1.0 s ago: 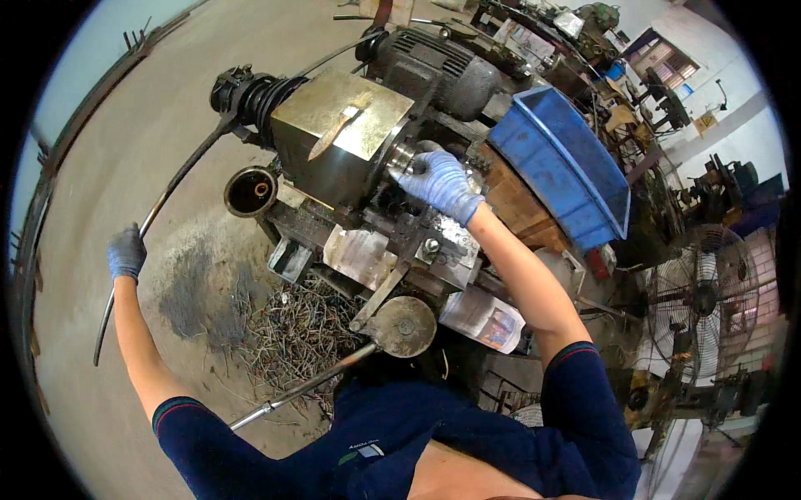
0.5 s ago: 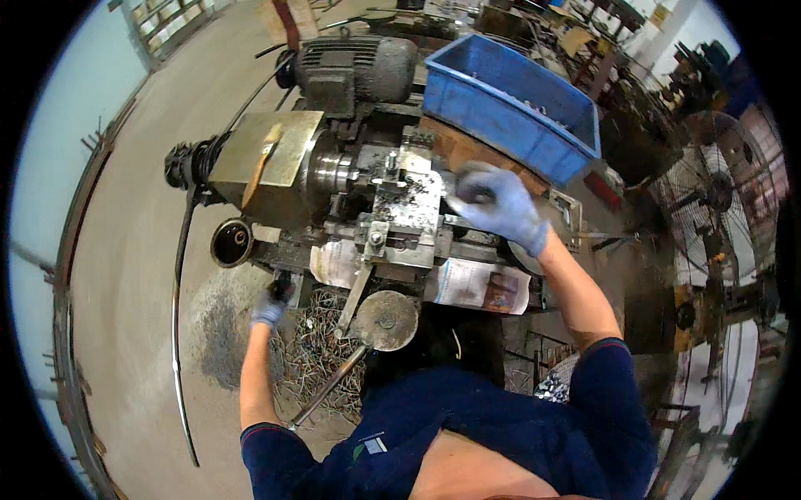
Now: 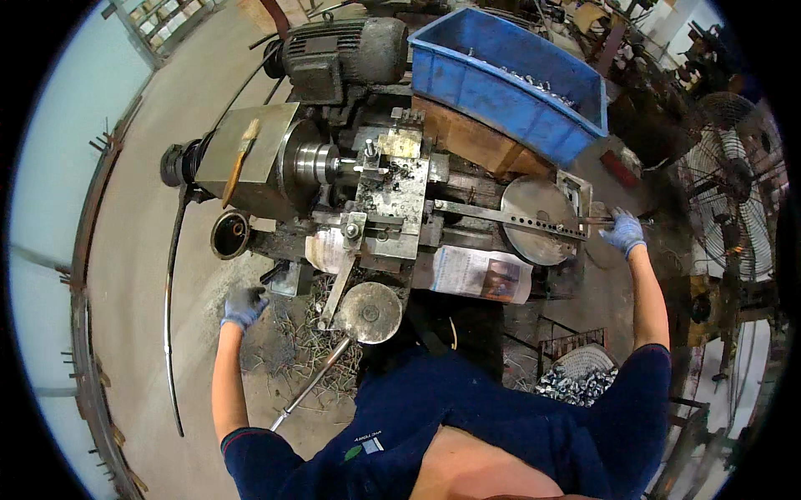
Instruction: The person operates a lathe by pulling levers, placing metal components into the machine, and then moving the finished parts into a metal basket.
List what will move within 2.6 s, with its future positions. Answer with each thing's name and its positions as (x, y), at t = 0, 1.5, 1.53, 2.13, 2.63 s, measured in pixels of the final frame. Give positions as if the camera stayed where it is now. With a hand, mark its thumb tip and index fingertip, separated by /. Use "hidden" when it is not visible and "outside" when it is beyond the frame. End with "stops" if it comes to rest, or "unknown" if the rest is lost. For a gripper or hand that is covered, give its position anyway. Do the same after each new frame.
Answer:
left hand: (266, 299)/(263, 293) (332, 362)/(329, 350) (327, 359)/(326, 348) (291, 273)/(279, 275) (248, 274)/(244, 271)
right hand: (604, 229)/(613, 210) (594, 217)/(612, 205) (590, 220)/(608, 206) (567, 287)/(577, 286) (444, 184)/(454, 159)

